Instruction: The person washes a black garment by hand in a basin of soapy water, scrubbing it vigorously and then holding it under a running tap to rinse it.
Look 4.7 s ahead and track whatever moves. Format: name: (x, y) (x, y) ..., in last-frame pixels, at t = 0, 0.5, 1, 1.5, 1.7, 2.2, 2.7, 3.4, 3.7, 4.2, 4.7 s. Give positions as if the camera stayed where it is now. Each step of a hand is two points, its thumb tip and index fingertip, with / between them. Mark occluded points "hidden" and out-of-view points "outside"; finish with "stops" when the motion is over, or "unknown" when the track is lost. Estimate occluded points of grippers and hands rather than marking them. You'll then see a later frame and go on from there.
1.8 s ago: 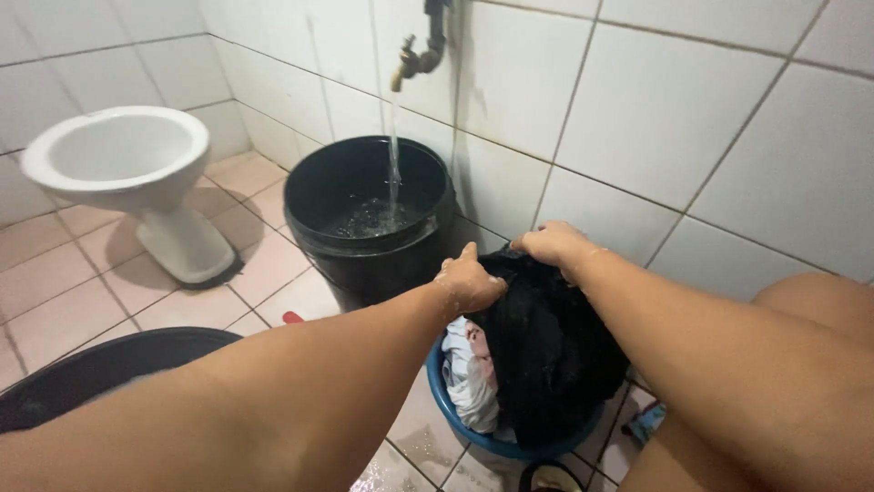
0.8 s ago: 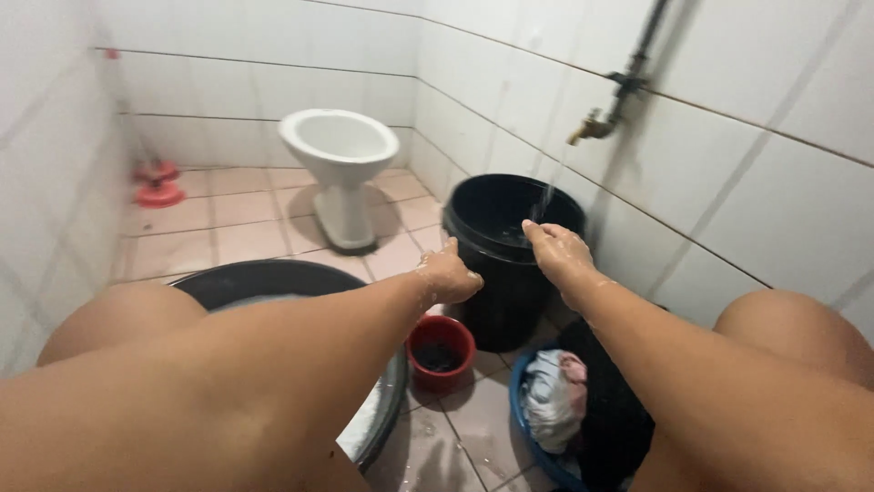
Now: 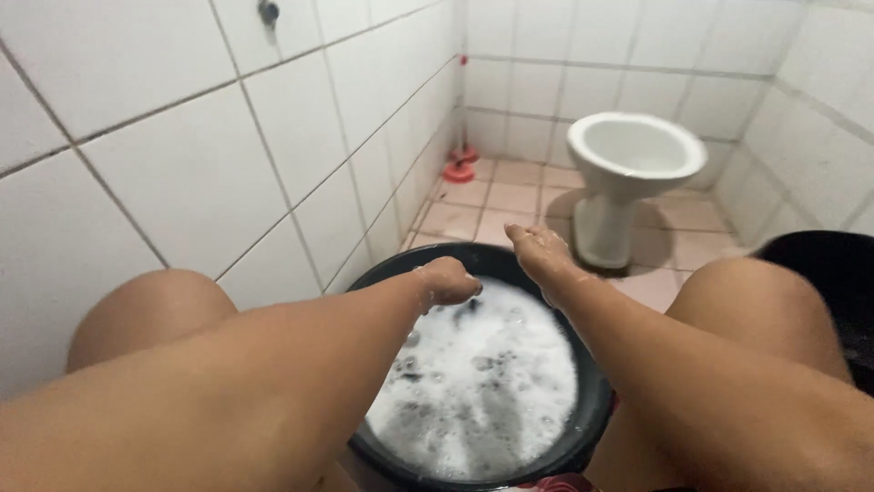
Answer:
small black sock: hidden hidden hidden (451, 347) (457, 360) (452, 346) (463, 325) (464, 247) (457, 252) (479, 251) (489, 242)
left hand: (477, 291)/(458, 291) (432, 324)/(422, 320) (452, 376)/(429, 352) (444, 328)/(448, 337) (467, 351)/(462, 362) (453, 330)/(451, 344) (461, 304)/(454, 303) (464, 247)/(471, 260) (483, 239)/(488, 254) (479, 214)/(490, 230) (480, 185)/(497, 210)
right hand: (511, 225)/(520, 234) (466, 265)/(470, 273) (462, 315)/(461, 313) (507, 377)/(518, 381) (501, 416)/(506, 421) (454, 403)/(451, 403) (470, 308)/(459, 313) (439, 245)/(454, 258) (460, 231)/(456, 231) (502, 234)/(509, 245) (488, 263)/(493, 265)

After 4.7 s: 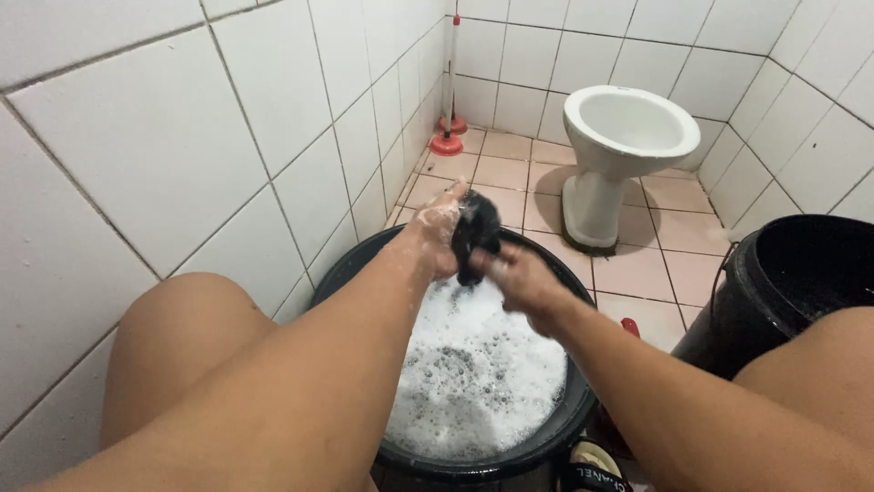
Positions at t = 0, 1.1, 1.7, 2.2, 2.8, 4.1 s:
small black sock: (475, 235) (489, 274) (480, 252) (472, 240) (469, 244) (427, 252)
left hand: (465, 177)/(483, 202) (499, 235)/(497, 255) (469, 207)/(467, 219) (458, 194)/(453, 213) (465, 217)/(469, 235) (434, 233)/(460, 235)
right hand: (476, 257)/(480, 259) (497, 208)/(492, 233) (479, 233)/(477, 249) (500, 211)/(496, 222) (458, 249)/(465, 249) (441, 238)/(439, 250)

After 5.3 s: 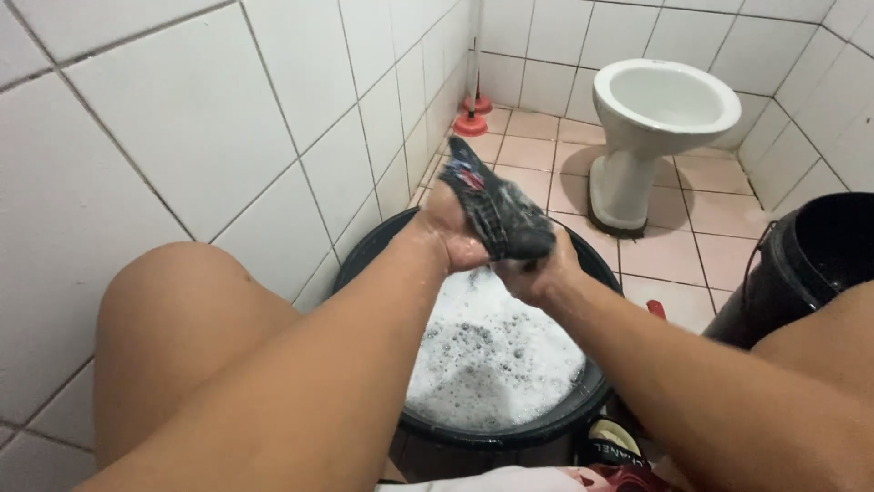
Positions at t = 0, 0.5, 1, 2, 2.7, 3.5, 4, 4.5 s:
small black sock: (497, 209) (483, 222) (497, 242) (510, 254) (467, 240) (439, 220) (458, 233) (492, 244)
left hand: (478, 145)/(512, 186) (493, 168)/(523, 196) (501, 187)/(523, 203) (501, 222)/(505, 229) (466, 183)/(477, 206) (428, 185)/(455, 194) (433, 187)/(435, 216) (468, 190)/(496, 205)
right hand: (521, 216)/(509, 221) (483, 177)/(474, 183) (500, 164)/(512, 163) (529, 221)/(521, 238) (482, 262)/(485, 248) (498, 228)/(500, 214) (511, 255)/(497, 244) (482, 204)/(484, 206)

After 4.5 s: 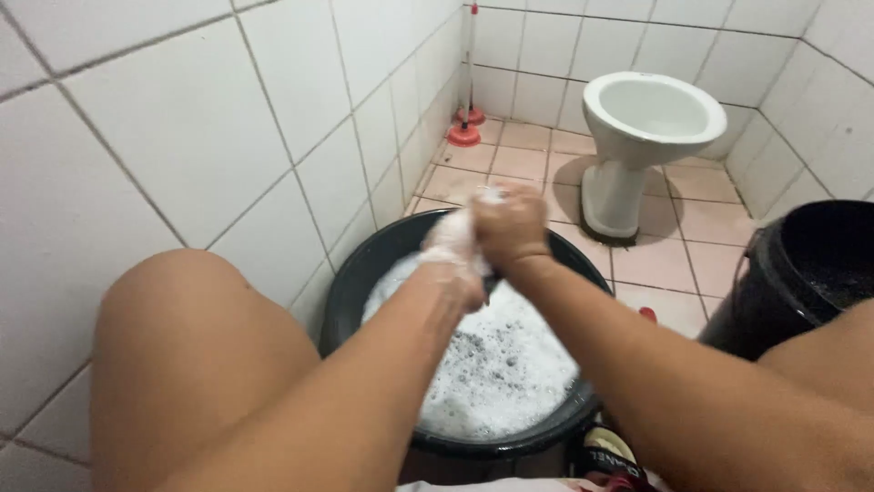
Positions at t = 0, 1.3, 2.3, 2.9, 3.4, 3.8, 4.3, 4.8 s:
small black sock: (483, 253) (477, 242) (486, 245) (511, 253) (494, 238) (479, 228) (496, 260) (483, 210)
left hand: (459, 200)/(487, 214) (470, 208)/(489, 202) (479, 192)/(500, 204) (516, 239)/(518, 242) (454, 196)/(456, 203) (495, 192)/(505, 202) (510, 205)/(510, 230) (479, 188)/(479, 195)
right hand: (474, 213)/(475, 215) (463, 187)/(463, 194) (481, 216)/(474, 210) (527, 190)/(517, 211) (522, 235)/(525, 249) (498, 190)/(512, 194) (507, 182)/(505, 197) (468, 249)/(483, 221)

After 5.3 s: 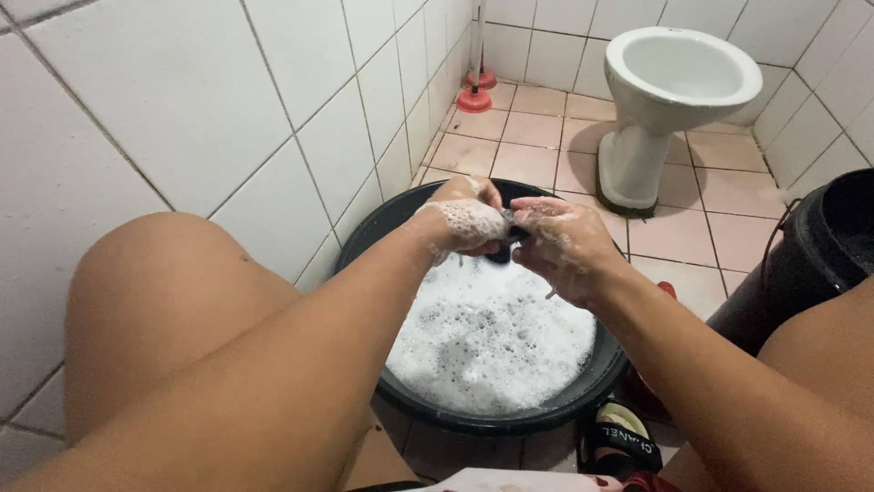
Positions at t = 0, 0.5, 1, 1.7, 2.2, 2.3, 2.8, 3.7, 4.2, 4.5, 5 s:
small black sock: (507, 235) (489, 246) (494, 242) (530, 194) (489, 221) (500, 223) (498, 222) (512, 205) (492, 186) (497, 212) (534, 198)
left hand: (511, 227)/(502, 215) (465, 201)/(461, 205) (484, 199)/(495, 206) (478, 174)/(521, 187) (499, 195)/(522, 197) (506, 197)/(523, 200) (516, 195)/(540, 202) (514, 163)/(529, 192) (477, 169)/(488, 165) (488, 185)/(504, 186) (514, 187)/(538, 201)
right hand: (520, 216)/(513, 207) (504, 238)/(497, 216) (482, 249)/(473, 223) (481, 190)/(475, 188) (504, 202)/(486, 202) (512, 194)/(495, 208) (511, 198)/(501, 209) (576, 177)/(530, 199) (557, 178)/(576, 192) (505, 238)/(528, 256) (539, 190)/(551, 192)

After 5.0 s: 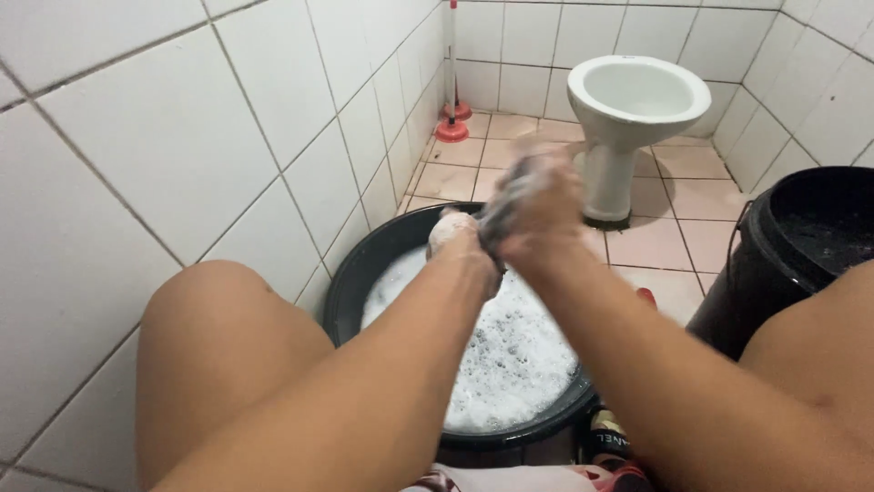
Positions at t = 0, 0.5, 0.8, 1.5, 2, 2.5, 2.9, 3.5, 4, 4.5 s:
small black sock: (503, 208) (469, 233) (476, 250) (476, 212) (466, 217) (444, 219) (483, 230) (460, 224) (443, 209) (449, 256)
left hand: (484, 199)/(507, 211) (488, 177)/(503, 188) (480, 210)/(485, 230) (429, 185)/(445, 199) (477, 177)/(493, 190) (413, 178)/(428, 190) (466, 185)/(481, 196) (452, 194)/(462, 210) (472, 175)/(476, 184) (447, 199)/(458, 208)
right hand: (507, 200)/(517, 201) (458, 168)/(459, 178) (498, 223)/(498, 231) (533, 170)/(517, 180) (467, 163)/(466, 170) (473, 197)/(467, 206) (470, 180)/(472, 187) (467, 179)/(470, 185) (462, 148)/(461, 161) (455, 222)/(463, 223)

